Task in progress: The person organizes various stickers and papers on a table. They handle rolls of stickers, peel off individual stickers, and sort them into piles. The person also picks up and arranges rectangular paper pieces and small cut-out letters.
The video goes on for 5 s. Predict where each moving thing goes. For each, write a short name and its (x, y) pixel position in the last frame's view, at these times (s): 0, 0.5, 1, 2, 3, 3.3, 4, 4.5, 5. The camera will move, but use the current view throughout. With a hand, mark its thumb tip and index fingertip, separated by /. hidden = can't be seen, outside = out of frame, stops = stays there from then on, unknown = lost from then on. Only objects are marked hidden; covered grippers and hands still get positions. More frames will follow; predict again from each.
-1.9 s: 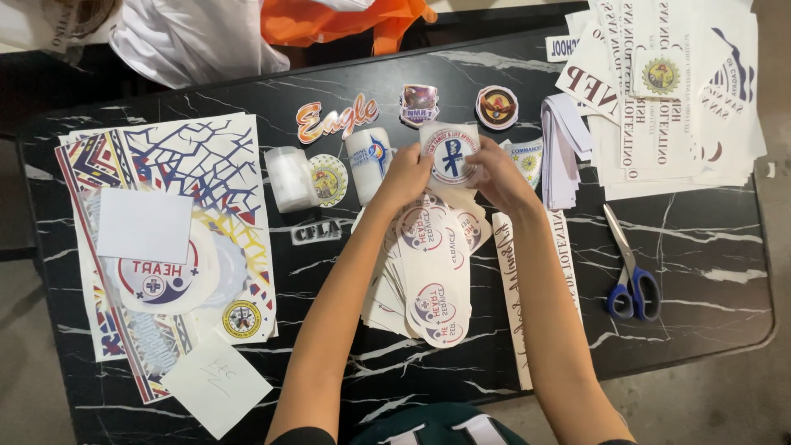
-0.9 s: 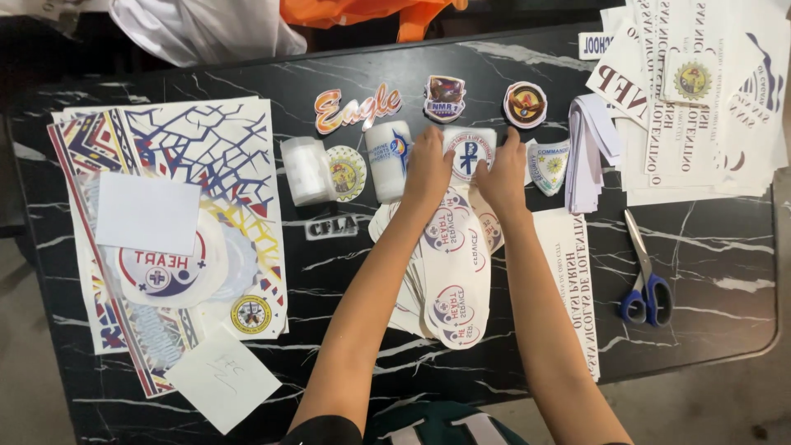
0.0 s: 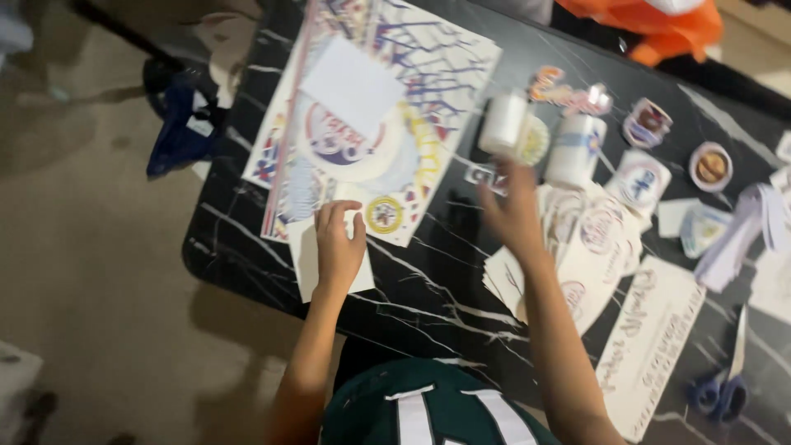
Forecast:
blank white square paper: (352, 85) (352, 85) (353, 123) (409, 202) (458, 92) stops
stack of large round Service Heart prints: (346, 136) (346, 136) (346, 136) (346, 136) (354, 131) (354, 131) (366, 148) (363, 152) (372, 170)
left hand: (360, 216)/(357, 206) (337, 186)/(332, 166) (330, 195)/(326, 172) (375, 200)/(377, 188) (365, 159)/(318, 91) (362, 156)/(319, 91) (361, 154)/(328, 102) (344, 131)/(342, 106) (333, 172)/(346, 152)
right hand: (480, 184)/(498, 157) (352, 137)/(376, 93) (365, 172)/(384, 122) (431, 229)/(431, 217) (422, 217)/(423, 209) (391, 145)/(399, 124) (375, 153)/(403, 115) (382, 141)/(413, 116) (408, 161)/(412, 139)

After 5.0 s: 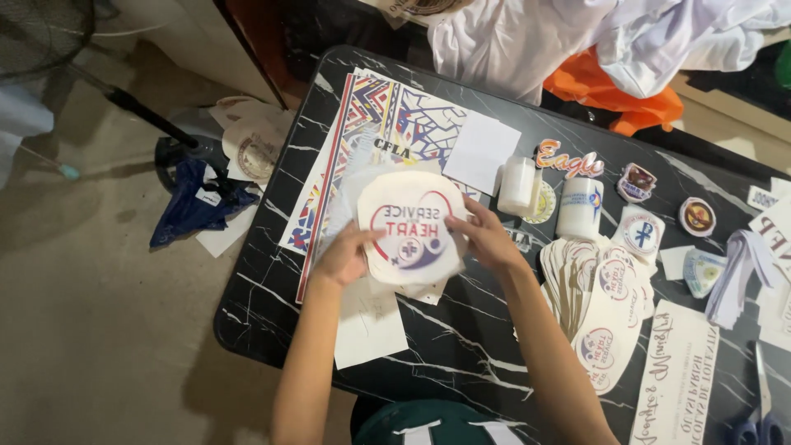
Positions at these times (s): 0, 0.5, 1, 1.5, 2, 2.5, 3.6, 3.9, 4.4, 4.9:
stack of large round Service Heart prints: (412, 227) (471, 297) (514, 313) (504, 327) (527, 321) (517, 341) (563, 317) (594, 341) (598, 342) (590, 336)
left hand: (380, 232)/(387, 213) (427, 325)/(438, 290) (436, 327)/(447, 287) (447, 329)/(461, 293) (451, 306)/(469, 293) (455, 312)/(466, 285) (497, 295)/(511, 285) (518, 311)/(525, 292) (514, 308)/(520, 285) (519, 309)/(527, 287)
right hand: (449, 219)/(447, 198) (519, 269)/(499, 268) (603, 284)/(577, 270) (531, 308)/(532, 291) (587, 309)/(585, 298) (539, 330)/(539, 307) (686, 357)/(679, 342) (610, 344)/(615, 319) (599, 339)/(602, 321) (712, 364)/(690, 346)

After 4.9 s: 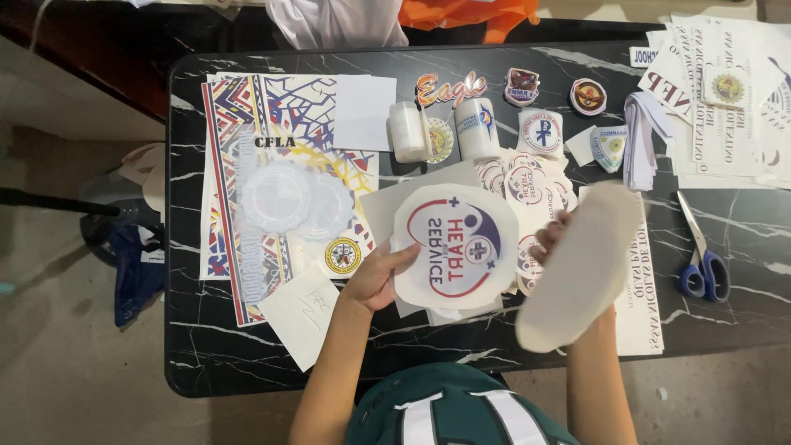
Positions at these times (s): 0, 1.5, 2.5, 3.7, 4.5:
stack of large round Service Heart prints: (447, 247) (502, 199) (624, 209) (592, 235) (568, 248)
North City Central School seal transfer: hidden (399, 227) (383, 262) (397, 264) (386, 257)
left hand: (415, 247)/(425, 223) (419, 276)/(417, 230) (378, 272)/(367, 231) (473, 274)/(460, 244) (470, 225)/(445, 198)
right hand: (596, 228)/(574, 220) (550, 218)/(533, 205) (666, 233)/(650, 206) (639, 254)/(626, 227) (605, 248)/(599, 231)

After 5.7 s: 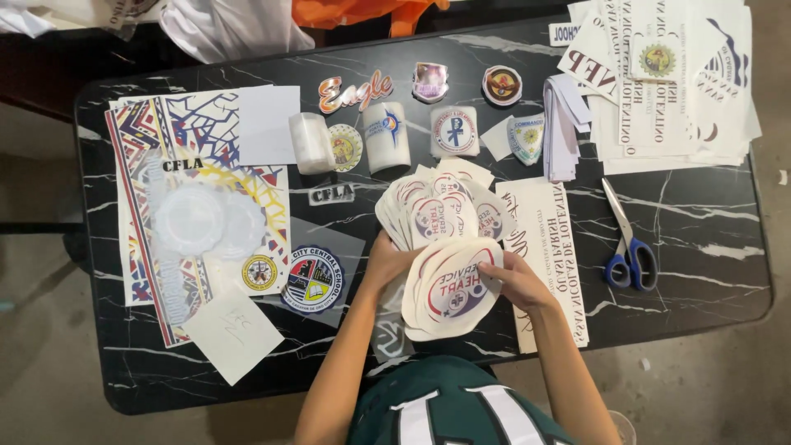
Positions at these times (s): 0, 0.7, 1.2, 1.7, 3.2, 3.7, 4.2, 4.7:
stack of large round Service Heart prints: (455, 288) (470, 283) (466, 276) (453, 282) (453, 305) (448, 315) (460, 299) (457, 234)
stack of oblong Service Heart sticker sheets: (430, 219) (388, 257) (416, 248) (424, 231) (414, 236) (414, 238) (390, 253) (300, 300)
left hand: (431, 247)/(413, 223) (382, 284)/(385, 260) (415, 271)/(411, 248) (426, 273)/(415, 236) (413, 268)/(399, 238) (420, 277)/(403, 243) (402, 297)/(392, 261) (293, 327)/(297, 301)
right hand: (482, 265)/(473, 259) (511, 276)/(497, 261) (494, 260)/(479, 251) (484, 262)/(471, 251) (470, 276)/(455, 267) (465, 285)/(449, 263) (491, 275)/(476, 258) (481, 226)/(493, 208)

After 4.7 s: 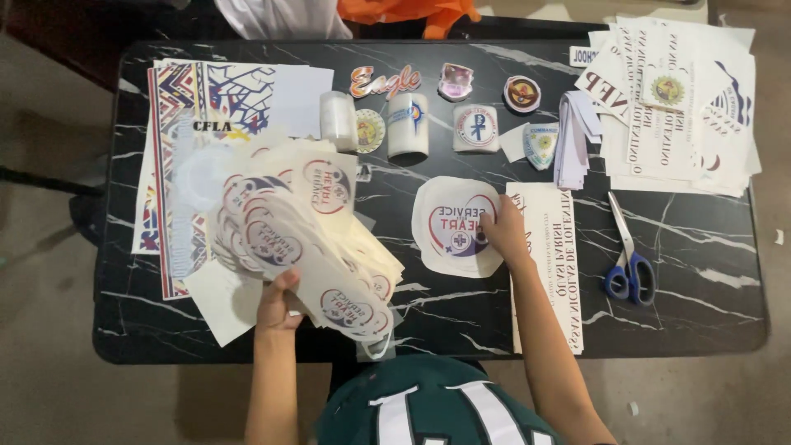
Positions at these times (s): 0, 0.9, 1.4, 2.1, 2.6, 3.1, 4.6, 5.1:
stack of large round Service Heart prints: (459, 226) (465, 205) stops
stack of oblong Service Heart sticker sheets: (303, 253) (441, 248) (397, 258) (375, 258) (398, 261) (394, 247) stops
North City Central School seal transfer: (314, 252) (314, 252) (314, 252) (314, 252) (314, 252) (307, 259) (287, 268) (228, 228)
small clear film with white logo: (376, 350) (376, 350) (363, 340) (347, 327) (346, 329) (352, 332) (286, 270) (249, 242)
small clear film with white logo: (366, 307) (366, 307) hidden hidden hidden hidden hidden (233, 246)
left hand: (293, 277)/(299, 258) (353, 241)/(354, 226) (366, 329)/(353, 304) (341, 349)/(344, 309) (340, 348)/(346, 311) (348, 349)/(347, 318) (292, 283)/(253, 243) (236, 242)/(228, 231)
right hand: (483, 214)/(496, 199) (466, 260)/(447, 247) (410, 265)/(420, 247) (384, 268)/(397, 251) (405, 271)/(441, 255) (306, 274)/(314, 222) (306, 247)/(304, 216) (252, 190)/(257, 185)

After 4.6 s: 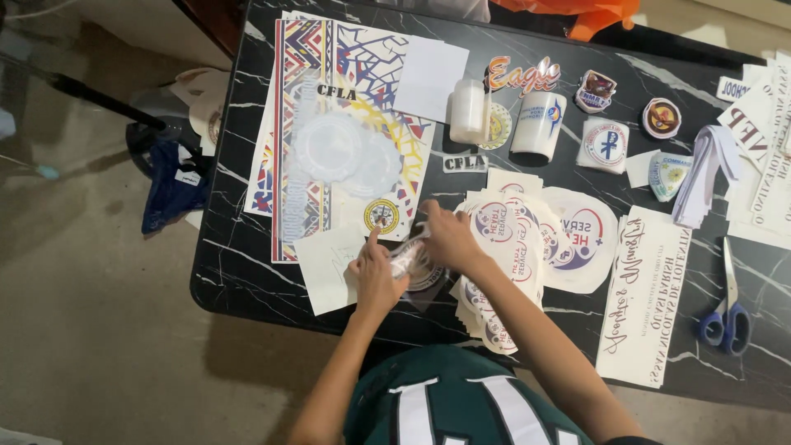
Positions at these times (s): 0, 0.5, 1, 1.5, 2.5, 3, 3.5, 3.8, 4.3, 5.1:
North City Central School seal transfer: (417, 263) (393, 221) (391, 176) (349, 176) (316, 174) stops
small clear film with white logo: (400, 261) (374, 228) (400, 246) (431, 250) stops
small clear film with white logo: hidden (350, 227) (387, 237) (397, 237) stops
black CFLA lettering cutout: (336, 91) (336, 91) (336, 91) (336, 91) (352, 84) (358, 65) (382, 49) (382, 57) (393, 75) (409, 118)
long translucent film with white print: (298, 171) (298, 171) (298, 171) (298, 171) (324, 113) (329, 96) (340, 83) (345, 77) (330, 37) (209, 4)
left hand: (408, 276)/(377, 229) (370, 228)/(356, 213) (398, 245)/(377, 216) (343, 174)/(333, 164) (348, 160)/(325, 134) (344, 166)/(317, 136) (326, 138)/(301, 122) (337, 91)/(313, 59) (306, 58)/(307, 50) (163, 18)/(158, 1)
right hand: (426, 241)/(429, 208) (405, 179)/(406, 174) (382, 144)/(374, 137) (337, 135)/(334, 108) (358, 84)/(363, 62) (362, 61)/(366, 48) (384, 46)/(378, 37) (377, 50)/(370, 43) (397, 64)/(397, 47) (406, 115)/(398, 107)

